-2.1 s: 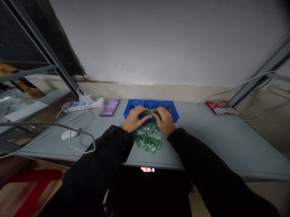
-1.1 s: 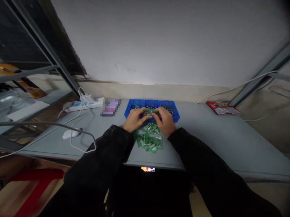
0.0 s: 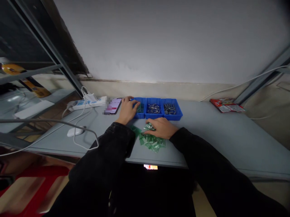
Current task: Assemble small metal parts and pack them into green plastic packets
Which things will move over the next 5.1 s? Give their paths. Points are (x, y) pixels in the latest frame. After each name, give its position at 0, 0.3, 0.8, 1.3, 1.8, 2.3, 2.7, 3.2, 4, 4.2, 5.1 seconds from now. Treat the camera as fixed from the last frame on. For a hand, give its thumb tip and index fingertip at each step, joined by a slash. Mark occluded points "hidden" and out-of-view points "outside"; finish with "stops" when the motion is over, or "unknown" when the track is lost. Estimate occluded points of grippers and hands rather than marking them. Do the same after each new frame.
green plastic packet: hidden hidden (149, 125) (152, 113) (154, 111) (153, 111) (153, 112) (152, 110) (151, 109) (151, 110) (150, 112)
left hand: (139, 103)/(138, 103) (138, 104)/(138, 106) (139, 103)/(139, 106) (144, 105)/(148, 102) (154, 116)/(154, 100) (152, 114)/(153, 113) (152, 114)/(153, 113) (153, 114)/(153, 111) (151, 112)/(151, 111) (150, 111)/(151, 111) (149, 112)/(150, 113)
right hand: (144, 133)/(147, 124) (144, 133)/(145, 121) (148, 129)/(148, 127) (152, 117)/(149, 117) (157, 112)/(153, 114) (153, 113)/(153, 112) (152, 114)/(153, 112) (155, 111)/(155, 113) stops

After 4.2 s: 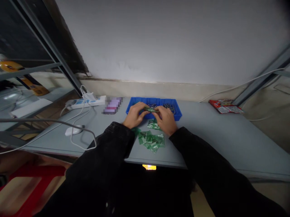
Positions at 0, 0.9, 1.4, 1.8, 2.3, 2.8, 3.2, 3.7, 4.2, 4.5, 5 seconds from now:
green plastic packet: (151, 110) (150, 112) (151, 114) (151, 112) (152, 110) (153, 110) (153, 111) (136, 102) (138, 106) (139, 106) hidden
green plastic packet: hidden hidden hidden hidden hidden hidden hidden hidden hidden (151, 124) (151, 113)
left hand: (150, 111)/(151, 111) (149, 112)/(149, 112) (151, 113)/(147, 115) (152, 114)/(152, 113) (149, 108)/(148, 109) (150, 109)/(149, 110) (151, 111)/(149, 109) (134, 99)/(132, 100) (138, 103)/(137, 103) (137, 104)/(137, 103) (149, 109)/(151, 101)
right hand: (153, 113)/(153, 112) (155, 113)/(153, 113) (150, 114)/(152, 114) (151, 113)/(153, 114) (152, 112)/(155, 115) (153, 112)/(155, 110) (156, 109)/(158, 115) (157, 113)/(154, 113) (149, 126)/(149, 122) (149, 129)/(153, 125) (153, 116)/(151, 115)

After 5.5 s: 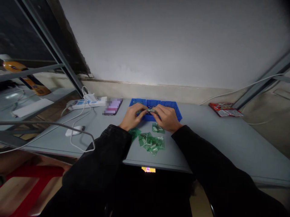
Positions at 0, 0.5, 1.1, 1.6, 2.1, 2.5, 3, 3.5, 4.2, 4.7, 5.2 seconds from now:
left hand: (148, 112)/(149, 111) (150, 114)/(151, 114) (151, 116)/(151, 116) (151, 116)/(149, 116) (151, 116)/(150, 116) (151, 115)/(150, 116) (151, 115)/(149, 116) (151, 115)/(149, 116) (151, 116)/(149, 117) (152, 117)/(150, 116) (152, 118)/(151, 120)
right hand: (152, 114)/(151, 112) (154, 115)/(155, 114) (153, 116)/(154, 116) (152, 116)/(156, 119) (152, 116)/(157, 119) (152, 116)/(157, 120) (152, 116)/(157, 120) (152, 117)/(157, 120) (154, 116)/(158, 121) (155, 117)/(159, 121) (156, 118)/(160, 122)

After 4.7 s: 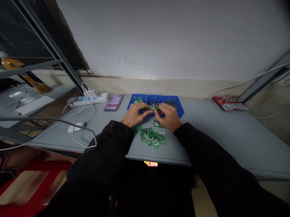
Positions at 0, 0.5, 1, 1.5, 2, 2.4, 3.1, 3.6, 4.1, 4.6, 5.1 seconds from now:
right hand: (156, 111)/(160, 116) (157, 112)/(161, 116) (156, 112)/(161, 116) (156, 112)/(160, 116) (155, 110)/(155, 110) (154, 111)/(155, 111) (154, 112)/(155, 112) (155, 112)/(154, 112) (154, 112)/(154, 113) (155, 112)/(155, 115) (155, 112)/(155, 115)

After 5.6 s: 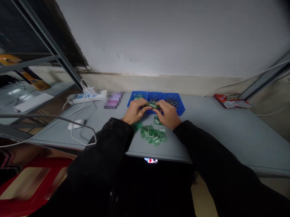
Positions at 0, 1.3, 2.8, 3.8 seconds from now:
green plastic packet: (152, 105) (151, 106) (139, 100) hidden
green plastic packet: hidden hidden (148, 126) (151, 113)
left hand: (152, 107)/(149, 109) (153, 107)/(150, 107) (142, 98)/(143, 101) (150, 114)/(152, 112)
right hand: (154, 109)/(155, 108) (157, 106)/(156, 111) (147, 125)/(149, 125) (156, 109)/(155, 112)

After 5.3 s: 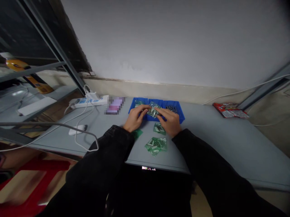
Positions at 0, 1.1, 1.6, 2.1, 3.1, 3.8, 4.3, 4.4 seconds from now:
left hand: (148, 111)/(151, 108) (154, 118)/(154, 115) (153, 117)/(149, 120) (155, 120)/(153, 118) (156, 120)/(154, 116) (153, 116)/(151, 116) (153, 116)/(152, 117) (154, 117)/(153, 115)
right hand: (158, 115)/(154, 109) (154, 117)/(160, 121) (153, 119)/(159, 122) (154, 118)/(157, 121) (157, 116)/(155, 118) (156, 117)/(156, 118) (156, 116)/(159, 120) (157, 116)/(159, 120)

